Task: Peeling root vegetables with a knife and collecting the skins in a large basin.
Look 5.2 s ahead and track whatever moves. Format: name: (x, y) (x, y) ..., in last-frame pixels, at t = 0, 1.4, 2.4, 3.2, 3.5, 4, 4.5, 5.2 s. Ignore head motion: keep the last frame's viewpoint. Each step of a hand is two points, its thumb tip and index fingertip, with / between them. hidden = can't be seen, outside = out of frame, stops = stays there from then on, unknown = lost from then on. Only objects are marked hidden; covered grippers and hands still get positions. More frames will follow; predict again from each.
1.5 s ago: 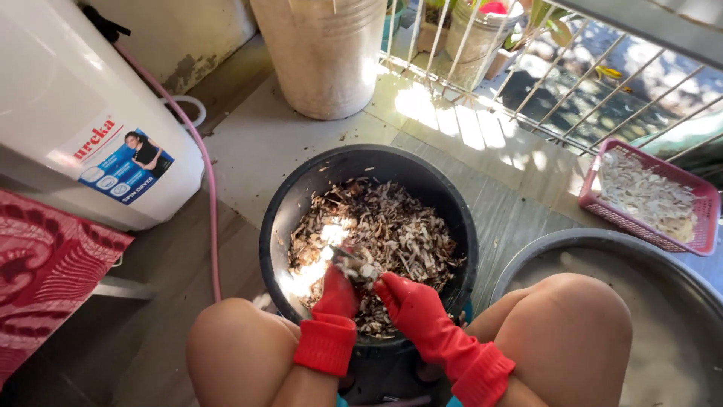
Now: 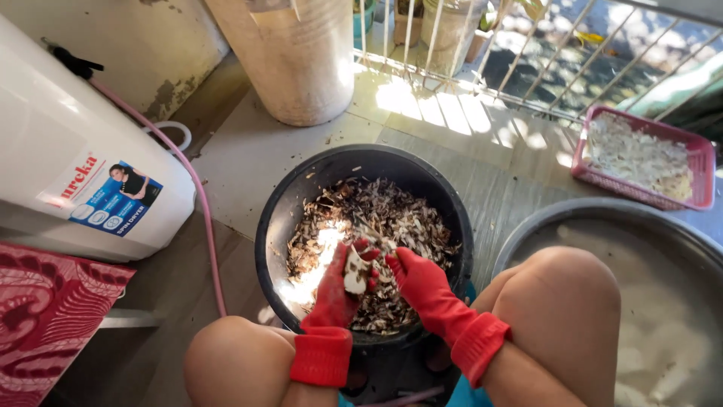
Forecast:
white root vegetable piece: (356, 271) (351, 261) (357, 275) (336, 262) (335, 277) (343, 291) (346, 288) (347, 273)
yellow-handled knife: (382, 244) (354, 282) (382, 245) (363, 253) (345, 286) (355, 280) (363, 255) (357, 266)
left hand: (337, 247)/(362, 250) (336, 255)/(360, 255) (363, 292)/(359, 263) (324, 249)/(356, 252) (333, 270)/(336, 264) (328, 268)/(342, 274) (340, 269)/(356, 271) (329, 245)/(344, 252)
right hand: (384, 261)/(395, 266) (371, 299)/(386, 293) (384, 262)/(396, 266) (376, 272)/(383, 268) (361, 297)/(371, 293) (356, 298)/(373, 298) (367, 274)/(381, 277) (371, 282)/(380, 281)

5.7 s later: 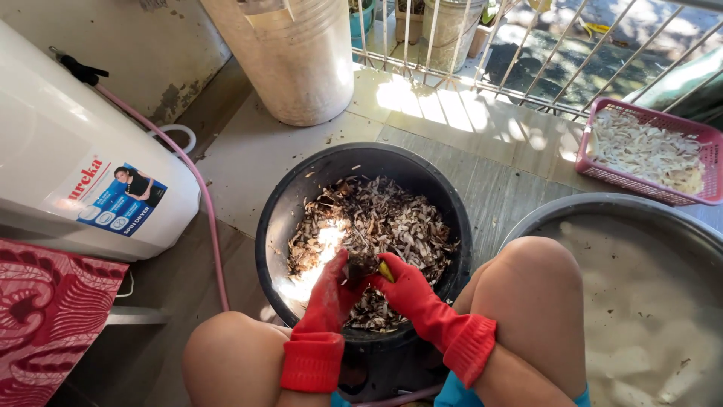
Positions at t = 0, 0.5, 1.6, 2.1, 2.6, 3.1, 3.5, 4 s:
white root vegetable piece: (357, 269) (362, 285) (345, 255) (347, 271) (349, 283) (342, 277) (356, 282) (346, 274)
yellow-handled knife: (376, 265) (372, 269) (377, 262) (361, 257) (360, 263) (360, 248) stops
left hand: (341, 247)/(344, 254) (385, 308)/(374, 280) (365, 264)/(344, 245) (339, 253)/(344, 254) (337, 257)/(344, 266) (331, 251)/(338, 259) (347, 256)/(367, 258) (334, 248)/(349, 259)
right hand: (368, 274)/(376, 258) (385, 292)/(380, 272) (385, 271)/(391, 272) (376, 273)/(379, 267) (368, 274)/(374, 267) (368, 267)/(373, 263) (381, 269)/(378, 268) (369, 270)/(374, 267)

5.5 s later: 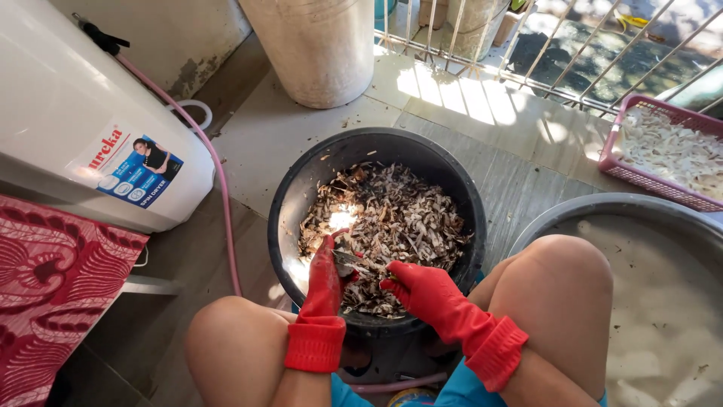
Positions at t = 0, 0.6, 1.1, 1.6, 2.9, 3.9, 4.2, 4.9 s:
white root vegetable piece: (343, 259) (342, 252) (337, 244) (345, 253) (330, 248) (329, 255) (344, 263) (342, 262)
yellow-handled knife: (368, 267) (372, 264) (351, 264) (380, 254) (352, 272) (352, 277) (362, 256) (367, 250)
left hand: (326, 233)/(343, 230) (326, 234)/(346, 238) (319, 231)/(341, 230) (322, 234)/(351, 231) (311, 233)/(338, 231) (306, 239)/(327, 241) (327, 233)/(343, 247) (319, 246)/(326, 249)
right hand: (381, 281)/(392, 272) (381, 277)/(385, 268) (371, 285)/(378, 275) (386, 258)/(391, 259) (374, 290)/(377, 282) (368, 292)/(382, 290) (373, 275)/(384, 270) (373, 268)/(387, 270)

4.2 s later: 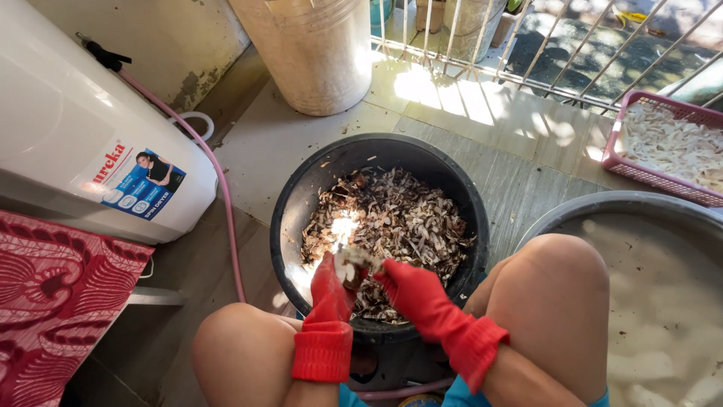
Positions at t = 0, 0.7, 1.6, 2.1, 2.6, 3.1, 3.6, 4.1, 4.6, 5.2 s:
yellow-handled knife: (364, 261) (368, 256) (375, 255) (350, 262) (368, 256) (353, 263) (374, 250) (366, 257) (373, 257) (360, 268)
left hand: (327, 239)/(344, 253) (321, 252)/(328, 255) (329, 242)/(349, 246) (333, 259)/(334, 246) (324, 243)/(344, 247) (328, 253)/(343, 248) (329, 249)/(331, 243) (324, 246)/(340, 242) (325, 252)/(345, 254) (333, 258)/(350, 249)
right hand: (375, 280)/(386, 275) (374, 273)/(389, 275) (381, 263)/(396, 271) (366, 272)/(380, 272) (374, 268)/(382, 266) (368, 282)/(375, 276) (376, 268)/(388, 271) (372, 272)/(385, 276) (374, 272)/(387, 275) (365, 286)/(377, 284)

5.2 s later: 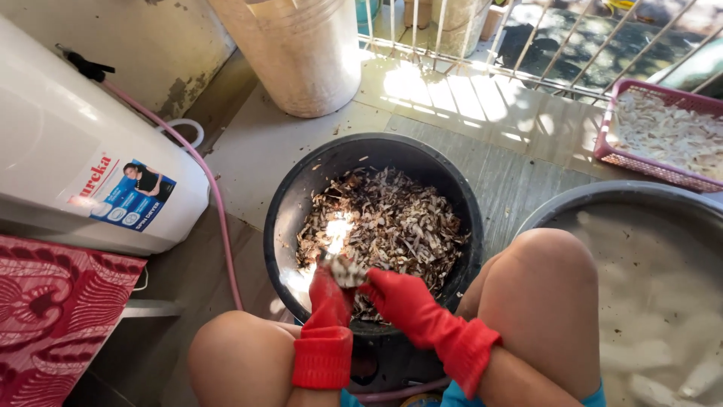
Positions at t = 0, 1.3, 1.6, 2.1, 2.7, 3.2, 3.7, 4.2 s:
white root vegetable piece: (342, 274) (323, 279) (320, 274) (346, 265) (352, 258) (359, 272) (358, 264) (357, 270)
yellow-handled knife: (354, 271) (375, 287) (380, 283) (399, 247) (382, 249) (363, 276) (372, 261) (363, 271)
left hand: (327, 262)/(344, 253) (307, 260)/(303, 258) (302, 255)/(300, 254) (326, 248)/(341, 250) (331, 245)/(352, 245) (338, 250)/(353, 253) (339, 249)/(359, 253) (346, 251)/(358, 250)
right hand: (360, 289)/(372, 287) (349, 311)/(352, 287) (346, 305)/(357, 302) (400, 260)/(393, 245) (397, 267)/(399, 257) (383, 291)/(386, 275) (387, 278)/(391, 262) (382, 291)/(383, 271)

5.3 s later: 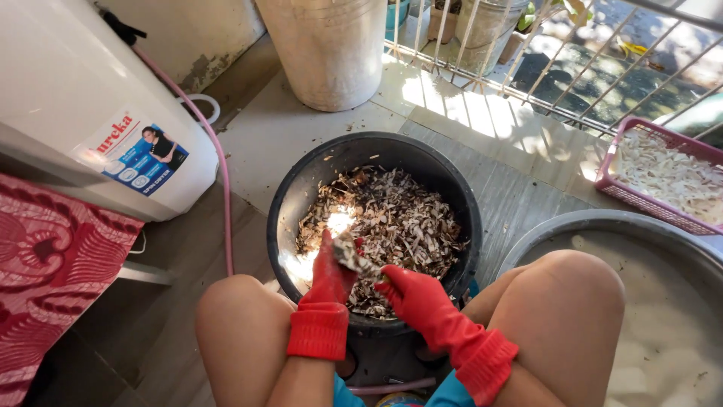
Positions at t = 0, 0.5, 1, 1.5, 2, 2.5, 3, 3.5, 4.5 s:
white root vegetable piece: (345, 250) (357, 257) (351, 248) (350, 248) (346, 248) (347, 255) (349, 262) (356, 258) (348, 256)
yellow-handled knife: (364, 266) (381, 254) (374, 260) (371, 260) (379, 250) (363, 261) (356, 261) (377, 245) (368, 256)
right hand: (377, 278)/(382, 273) (384, 263)/(392, 267) (381, 274)/(392, 275) (385, 274)/(391, 276) (392, 261)/(398, 268) (376, 277)/(383, 269) (370, 272)/(383, 274) (379, 255)/(389, 258) (379, 273)/(386, 271)

